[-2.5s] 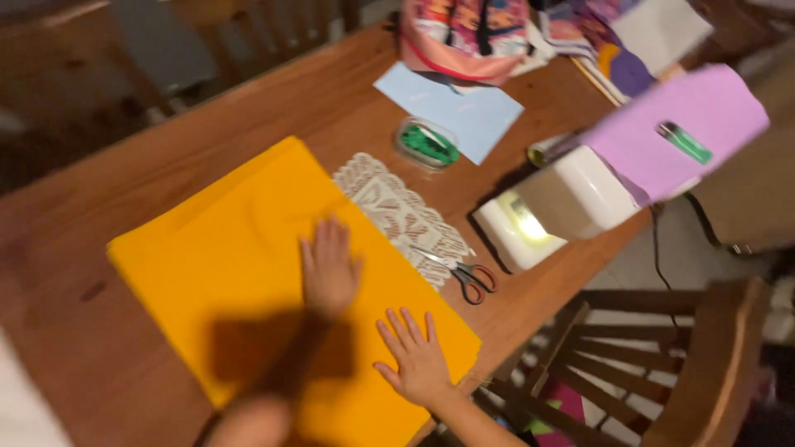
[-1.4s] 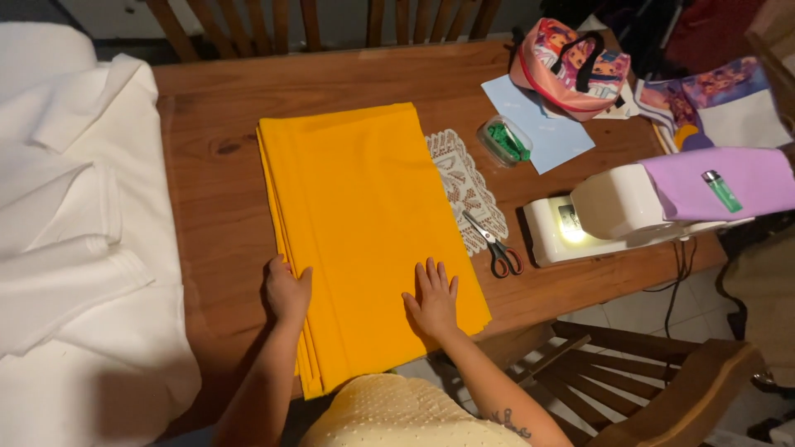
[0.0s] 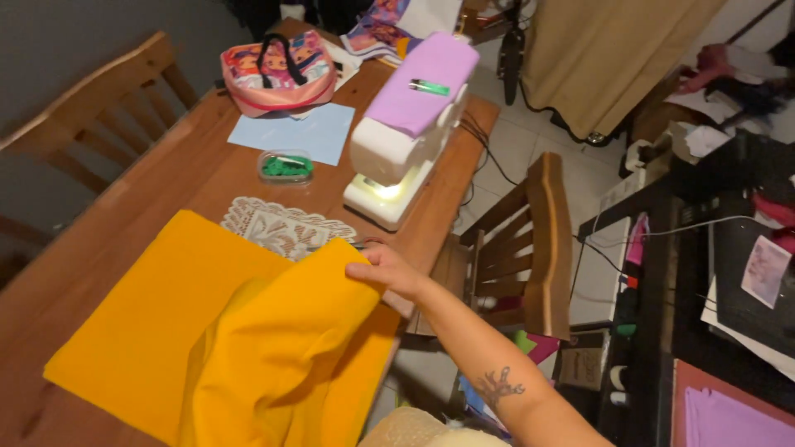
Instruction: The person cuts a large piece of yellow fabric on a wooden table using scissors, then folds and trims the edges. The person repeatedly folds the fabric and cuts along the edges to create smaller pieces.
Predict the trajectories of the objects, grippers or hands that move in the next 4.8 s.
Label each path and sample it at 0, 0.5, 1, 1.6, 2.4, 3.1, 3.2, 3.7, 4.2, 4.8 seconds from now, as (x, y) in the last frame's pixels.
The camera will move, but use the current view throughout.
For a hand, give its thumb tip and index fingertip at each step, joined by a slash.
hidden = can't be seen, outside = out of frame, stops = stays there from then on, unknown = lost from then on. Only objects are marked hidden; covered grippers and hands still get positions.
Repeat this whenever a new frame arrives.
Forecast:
large yellow fabric: (155, 317) (155, 317) (155, 317) (155, 317) (155, 317) (155, 317) (155, 317) (243, 351) (237, 352) (225, 352)
yellow fabric offcut: (280, 354) (349, 374) (454, 288) (578, 427) (622, 428) (569, 420) (543, 414) (479, 396) stops
right hand: (345, 267)/(342, 272) (486, 291)/(482, 279) (698, 363)/(690, 331) outside outside (554, 429)/(568, 408) (521, 426)/(526, 406) (420, 382)/(410, 373) (345, 412)/(337, 405) outside

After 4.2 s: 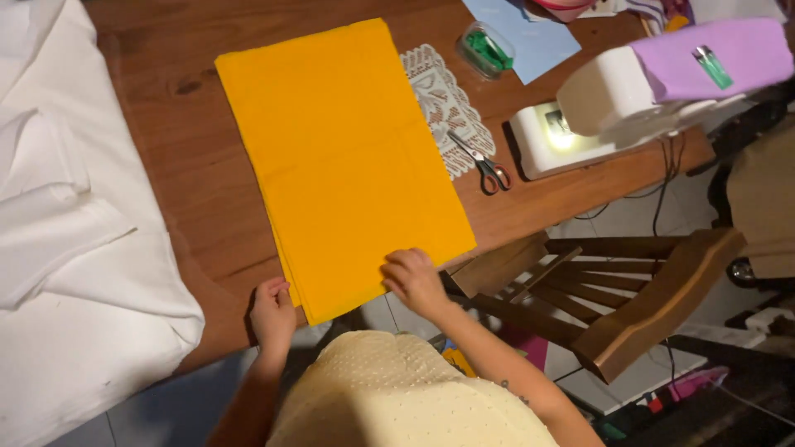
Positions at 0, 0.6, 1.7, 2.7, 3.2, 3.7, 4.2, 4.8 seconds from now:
large yellow fabric: (344, 168) (333, 159) (327, 163) (327, 136) (327, 155) (332, 138) (339, 124) (309, 119)
left hand: (282, 290)/(281, 282) (294, 295)/(296, 293) (291, 300)/(286, 293) (337, 180)/(339, 154) (251, 100)/(229, 97) (248, 76)/(239, 72) (239, 78)/(225, 85) (250, 71)/(217, 51)
right hand: (383, 278)/(381, 268) (307, 317)/(315, 298) (296, 304)/(301, 304) (345, 180)/(353, 154) (369, 148)/(382, 121) (370, 147)/(383, 122) (262, 93)/(260, 65) (343, 86)/(349, 60)

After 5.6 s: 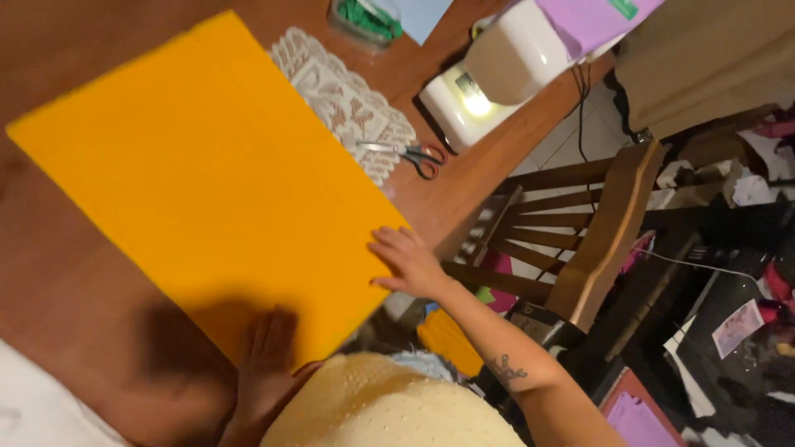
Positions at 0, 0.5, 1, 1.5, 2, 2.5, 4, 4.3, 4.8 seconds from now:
large yellow fabric: (217, 192) (261, 237) (273, 249) (282, 258) (280, 258) (251, 228) (246, 223) (240, 224) (221, 201)
left hand: (312, 362)/(288, 316) (298, 398)/(301, 378) (285, 402)/(296, 379) (272, 429)/(281, 397) (195, 340)/(191, 329) (127, 221)/(108, 234) (118, 219)/(99, 227) (119, 216)/(101, 230) (256, 242)/(233, 204)
right hand: (379, 281)/(374, 242) (408, 293)/(395, 290) (414, 290)/(404, 288) (433, 296)/(421, 303) (382, 220)/(389, 219) (292, 127)/(303, 124) (293, 119)/(302, 123) (284, 115)/(293, 117) (250, 196)/(246, 162)

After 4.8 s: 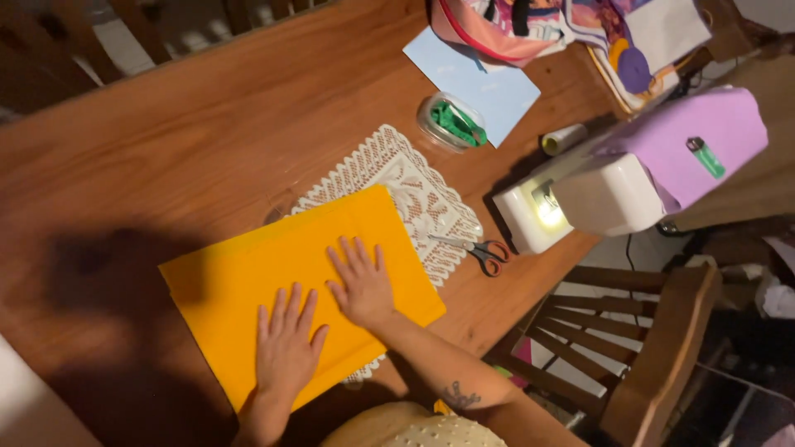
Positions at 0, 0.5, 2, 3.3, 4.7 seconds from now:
large yellow fabric: (302, 286) (301, 290) (351, 324) (370, 330) (394, 343)
black and red scissors: (475, 250) (475, 250) (436, 407) (429, 387) (446, 384)
left hand: (328, 329)/(313, 291) (325, 359)/(342, 329) (418, 339)/(408, 309) (440, 357)/(426, 323) (447, 334)/(435, 304)
right hand: (328, 283)/(329, 249) (428, 271)/(424, 249) (452, 433)/(437, 439) (445, 397)/(438, 419) (461, 393)/(447, 422)

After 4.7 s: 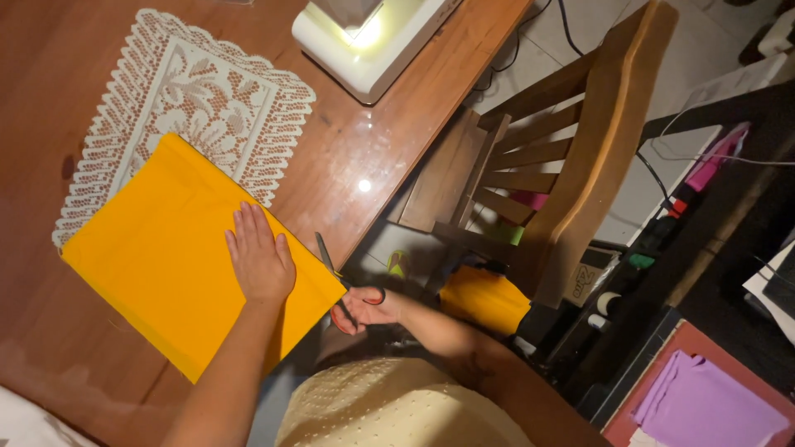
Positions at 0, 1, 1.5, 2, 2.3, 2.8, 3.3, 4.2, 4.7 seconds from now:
large yellow fabric: (196, 258) (217, 268) (219, 275) (221, 271) (219, 271) (226, 275) (231, 281) (235, 291) (242, 291)
left hand: (280, 232)/(259, 204) (300, 249)/(280, 220) (308, 257)/(291, 228) (285, 228)/(265, 201) (277, 218)/(257, 191) (287, 226)/(267, 199) (298, 237)/(279, 209) (312, 250)/(296, 222) (309, 248)/(294, 220)
right hand: (349, 286)/(342, 318) (350, 291)/(347, 320) (351, 289)/(343, 312) (353, 298)/(357, 316) (351, 286)/(345, 312) (352, 286)/(348, 312) (355, 286)/(346, 314) (350, 287)/(347, 314) (354, 297)/(358, 315)

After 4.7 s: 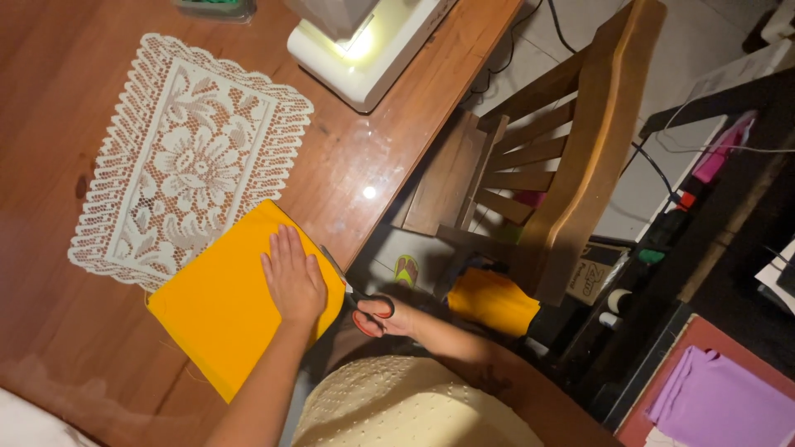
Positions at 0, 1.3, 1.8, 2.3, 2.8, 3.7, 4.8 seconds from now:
large yellow fabric: (245, 300) (252, 305) (257, 309) (259, 317) (258, 320) (256, 329) (162, 269)
black and red scissors: (350, 292) (348, 284) (349, 283) (348, 282) (346, 277) (344, 265) (381, 262)
left hand: (310, 256)/(294, 229) (327, 266)/(311, 237) (346, 279)/(321, 244) (355, 292)/(330, 253) (358, 302)/(333, 259) (359, 316)/(335, 270) (136, 171)/(107, 158)
right hand: (357, 303)/(361, 321) (356, 298)/(355, 321) (356, 294)/(353, 320) (356, 294)/(355, 313) (359, 286)/(353, 308) (356, 270)/(365, 303) (371, 280)/(380, 290)

